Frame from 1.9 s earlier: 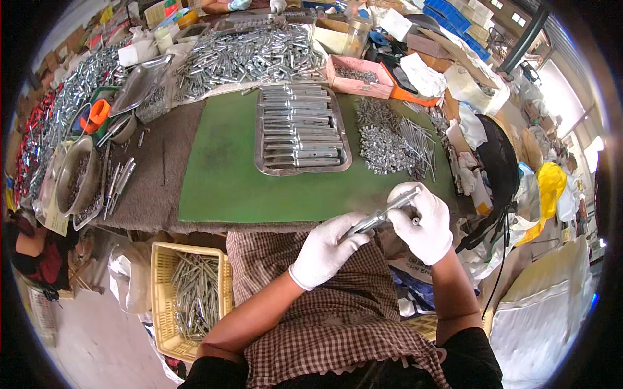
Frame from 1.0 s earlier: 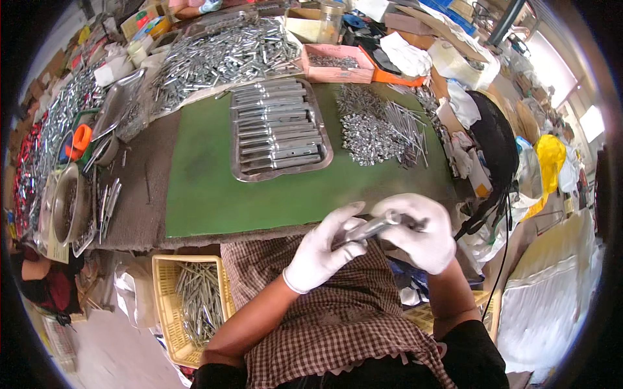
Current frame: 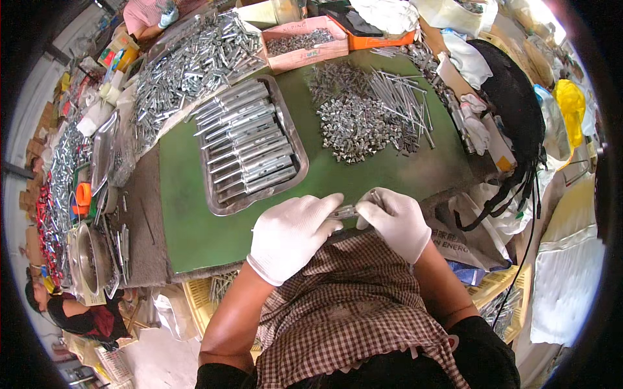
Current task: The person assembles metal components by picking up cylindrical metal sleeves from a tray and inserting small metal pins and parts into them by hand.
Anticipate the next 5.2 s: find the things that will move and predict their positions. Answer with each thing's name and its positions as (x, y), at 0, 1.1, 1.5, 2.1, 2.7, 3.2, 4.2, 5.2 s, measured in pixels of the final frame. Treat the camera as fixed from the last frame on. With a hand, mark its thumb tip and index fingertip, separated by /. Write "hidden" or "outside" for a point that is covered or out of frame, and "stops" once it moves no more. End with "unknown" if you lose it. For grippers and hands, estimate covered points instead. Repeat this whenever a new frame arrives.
silver metal sleeve with rod: (342, 212) (350, 202) (362, 196) (363, 196) (363, 195) (360, 201) (355, 205) (366, 198)
small slim metal hand tool: (378, 199) (395, 177) (380, 124) (380, 125) (390, 169) (350, 173) (374, 202) (388, 156)
left hand: (335, 225)/(340, 200) (332, 213)/(341, 200) (341, 210)/(349, 198) (342, 211)/(349, 199) (344, 209)/(349, 195) (342, 213)/(349, 202) (342, 216)/(344, 202) (352, 211)/(357, 193)
right hand: (361, 205)/(360, 209) (380, 185)/(378, 172) (379, 130)/(383, 122) (378, 130)/(384, 125) (382, 170)/(377, 158) (348, 179)/(348, 169) (359, 208)/(364, 202) (380, 161)/(390, 156)

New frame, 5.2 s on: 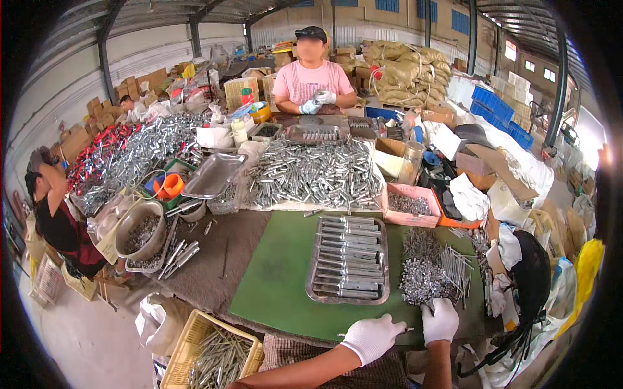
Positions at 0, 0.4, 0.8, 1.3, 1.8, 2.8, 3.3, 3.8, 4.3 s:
silver metal sleeve with rod: hidden hidden hidden hidden hidden (368, 286) (396, 309) (397, 326) (405, 325)
small slim metal hand tool: (430, 307) (426, 327) (418, 332) (417, 333) (431, 322) (415, 324) (421, 318) (419, 327) (432, 318)
left hand: (392, 336)/(401, 325) (391, 331)/(392, 328) (390, 336)/(395, 327) (385, 337)/(399, 326) (385, 337)/(396, 328) (359, 284)/(361, 274) (377, 318)/(389, 304) (382, 329)/(398, 319) (387, 329)/(398, 323)
right hand: (423, 310)/(431, 308) (417, 325)/(421, 320) (410, 331)/(412, 326) (409, 334)/(414, 330) (444, 305)/(424, 326) (423, 306)/(409, 304) (418, 314)/(404, 311) (408, 326)/(406, 326) (422, 317)/(423, 313)

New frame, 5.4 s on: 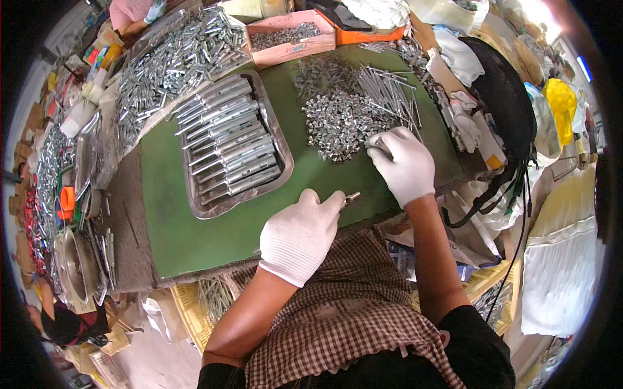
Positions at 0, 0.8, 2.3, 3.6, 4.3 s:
silver metal sleeve with rod: (349, 198) (348, 199) (266, 251) hidden hidden
small slim metal hand tool: (383, 148) (370, 199) (389, 161) (364, 180) (369, 187)
left hand: (331, 214)/(335, 200) (333, 213)/(336, 199) (263, 265)/(253, 252) (319, 211)/(322, 184) (315, 212)/(327, 192)
right hand: (372, 151)/(376, 145) (359, 201)/(359, 193) (397, 150)/(378, 157) (353, 180)/(339, 181) (350, 197)/(349, 189)

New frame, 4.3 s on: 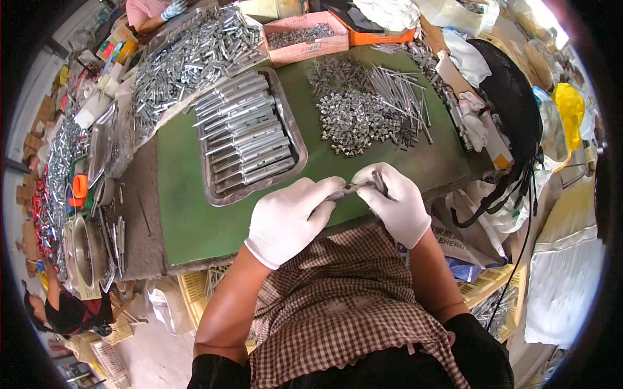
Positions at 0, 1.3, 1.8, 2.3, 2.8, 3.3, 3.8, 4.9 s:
silver metal sleeve with rod: (342, 192) (352, 196) (354, 194) (354, 194) (360, 190) (351, 194) (298, 230) hidden
small slim metal hand tool: (379, 182) (369, 193) (392, 141) (368, 192) (373, 187) (382, 178) (402, 159) (380, 172)
left hand: (326, 204)/(338, 184) (338, 209)/(341, 194) (337, 208)/(342, 195) (340, 208)/(342, 195) (340, 207)/(347, 189) (343, 209)/(344, 197) (292, 243)/(284, 224) (335, 204)/(337, 177)
right hand: (360, 190)/(359, 183) (362, 195)/(363, 189) (383, 144)/(386, 138) (364, 197)/(364, 188) (363, 194)/(366, 179) (391, 151)/(370, 188) (417, 145)/(395, 165) (373, 171)/(354, 171)

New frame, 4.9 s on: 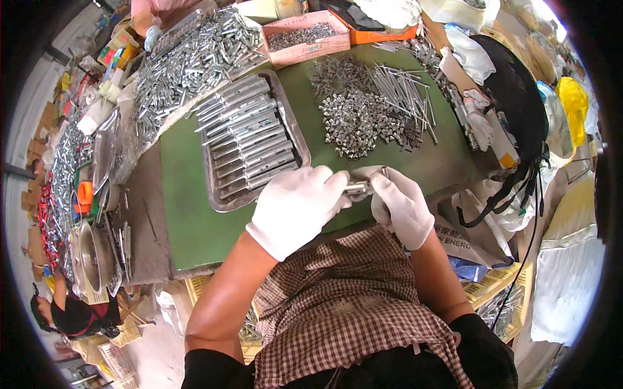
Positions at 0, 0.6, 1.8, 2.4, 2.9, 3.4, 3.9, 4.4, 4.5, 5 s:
silver metal sleeve with rod: (355, 188) (351, 201) (361, 193) (357, 196) (361, 194) (361, 194) (361, 194) (358, 197) (359, 197) (363, 191)
small slim metal hand tool: (385, 174) (375, 189) (374, 152) (377, 194) (375, 173) (374, 174) (387, 175) (379, 196) (382, 192) (402, 159)
left hand: (340, 207)/(342, 180) (336, 212)/(350, 192) (340, 208)/(347, 194) (343, 207)/(347, 193) (341, 208)/(347, 194) (343, 209)/(348, 194) (343, 208)/(347, 194) (343, 208)/(346, 193) (343, 209)/(347, 193) (344, 207)/(353, 189)
right hand: (377, 174)/(358, 173) (361, 195)/(366, 193) (375, 156)/(373, 147) (365, 196)/(369, 191) (368, 172)/(370, 167) (379, 175)/(375, 169) (383, 179)/(380, 173) (366, 200)/(369, 191) (368, 200)/(371, 193) (413, 129)/(393, 167)

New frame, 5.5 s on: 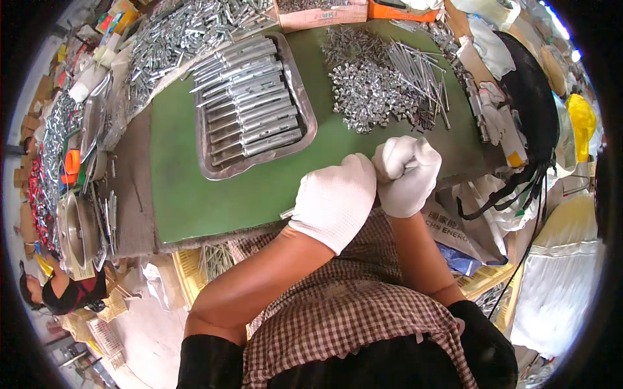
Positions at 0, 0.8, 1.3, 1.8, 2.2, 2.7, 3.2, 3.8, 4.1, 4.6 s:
silver metal sleeve with rod: hidden hidden (253, 62) (346, 164) (353, 172) (363, 178) (364, 176) (364, 175) (366, 176) (361, 180)
small slim metal hand tool: (412, 162) (388, 162) (389, 139) (389, 152) (384, 159) (388, 148) (392, 137) (398, 136) (398, 137) (377, 177)
left hand: (352, 179)/(351, 178) (217, 192)/(210, 170) (243, 75)/(238, 64) (331, 179)/(337, 151) (329, 183)/(344, 167) (340, 190)/(350, 175) (341, 190)/(348, 175) (343, 190)/(348, 178) (346, 189)/(351, 178) (345, 193)/(351, 174)
right hand: (422, 137)/(403, 175) (392, 128)/(369, 126) (378, 140)/(358, 138) (380, 150)/(360, 145) (369, 159)/(370, 181) (382, 102)/(371, 96) (379, 141)/(382, 136) (386, 140)/(390, 135) (388, 142)/(391, 134) (373, 182)/(376, 174)

